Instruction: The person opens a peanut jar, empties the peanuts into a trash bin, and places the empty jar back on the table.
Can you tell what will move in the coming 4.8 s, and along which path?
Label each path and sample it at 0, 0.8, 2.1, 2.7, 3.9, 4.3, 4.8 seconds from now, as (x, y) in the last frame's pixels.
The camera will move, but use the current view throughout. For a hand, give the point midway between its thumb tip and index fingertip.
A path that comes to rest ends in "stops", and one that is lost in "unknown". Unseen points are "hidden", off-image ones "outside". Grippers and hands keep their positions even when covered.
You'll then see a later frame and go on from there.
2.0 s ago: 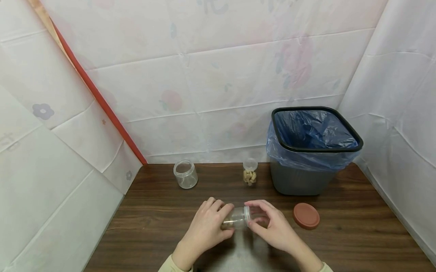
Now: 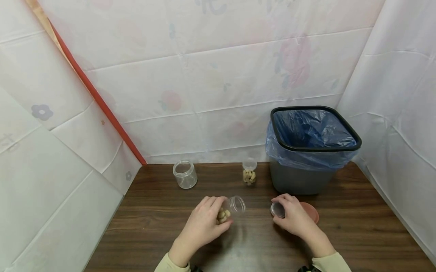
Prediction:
small clear plastic jar: (230, 209) (231, 211) (232, 211) (231, 211) (228, 208) (227, 208) (224, 181)
left hand: (223, 213) (225, 214) (224, 214) (224, 214) (221, 212) (221, 211) (219, 184)
right hand: (268, 210) (267, 214) (283, 200) (326, 182) (342, 128) stops

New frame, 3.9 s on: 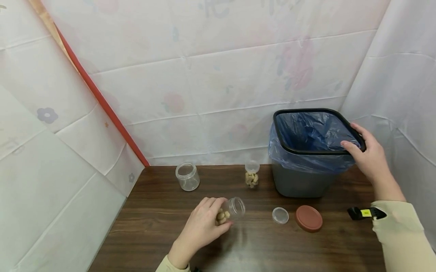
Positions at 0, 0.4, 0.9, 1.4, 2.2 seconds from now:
small clear plastic jar: (230, 211) (230, 210) (226, 183) (232, 139) (271, 125)
left hand: (223, 214) (223, 214) (221, 186) (227, 142) (265, 125)

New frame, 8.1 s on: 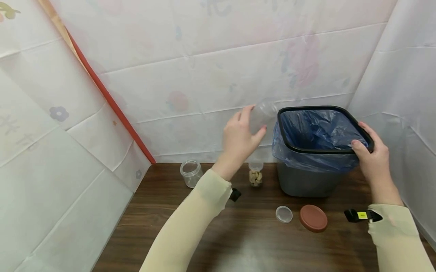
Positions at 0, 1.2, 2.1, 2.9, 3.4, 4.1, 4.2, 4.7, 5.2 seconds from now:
small clear plastic jar: (262, 114) (225, 166) (224, 171) stops
left hand: (255, 117) (221, 168) (221, 172) (220, 172) (220, 174) (222, 163) (227, 162) (249, 167) (250, 167)

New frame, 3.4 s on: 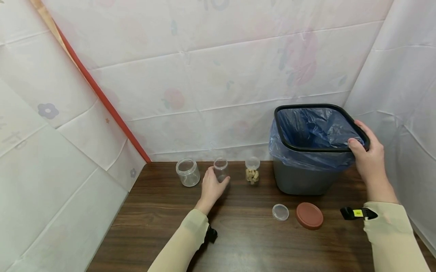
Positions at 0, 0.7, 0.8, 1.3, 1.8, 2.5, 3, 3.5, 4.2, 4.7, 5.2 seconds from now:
small clear plastic jar: (252, 172) (252, 172) (252, 172) (252, 172) (252, 171) (252, 171) (251, 171) (250, 172) (244, 178) (240, 191) (238, 197)
clear plastic lid: (253, 162) (253, 162) (253, 162) (253, 162) (252, 162) (252, 162) (252, 162) (252, 164) (249, 169) (247, 184) (247, 191)
left hand: (216, 173) (218, 161) (224, 161) (246, 166) (247, 165) (248, 170) (248, 171) (247, 172) (243, 182) (238, 195) (236, 201)

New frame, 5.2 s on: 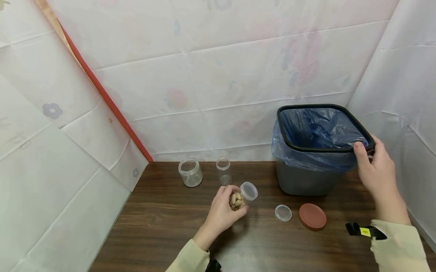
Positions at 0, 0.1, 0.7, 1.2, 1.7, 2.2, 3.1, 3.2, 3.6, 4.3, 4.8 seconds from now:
small clear plastic jar: (240, 197) (241, 198) (240, 201) (239, 203) (240, 208) (242, 210) stops
clear plastic lid: (249, 191) (249, 192) (249, 195) (248, 198) (252, 205) (253, 209) stops
left hand: (238, 201) (238, 201) (235, 203) (233, 204) (234, 210) (235, 213) (237, 215) stops
right hand: (361, 139) (360, 145) (310, 186) (260, 197) (245, 201) (244, 205) stops

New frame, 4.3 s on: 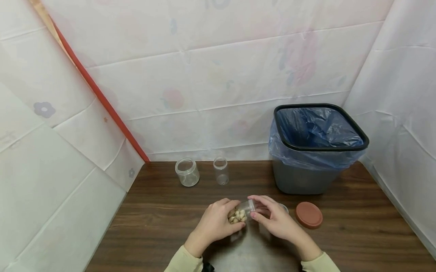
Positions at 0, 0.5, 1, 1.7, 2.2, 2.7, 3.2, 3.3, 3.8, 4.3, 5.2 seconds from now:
right hand: (243, 207) (244, 207) (244, 205) (249, 201) (248, 203) (247, 203) (246, 205) (246, 204) (246, 204) (245, 205) (244, 208)

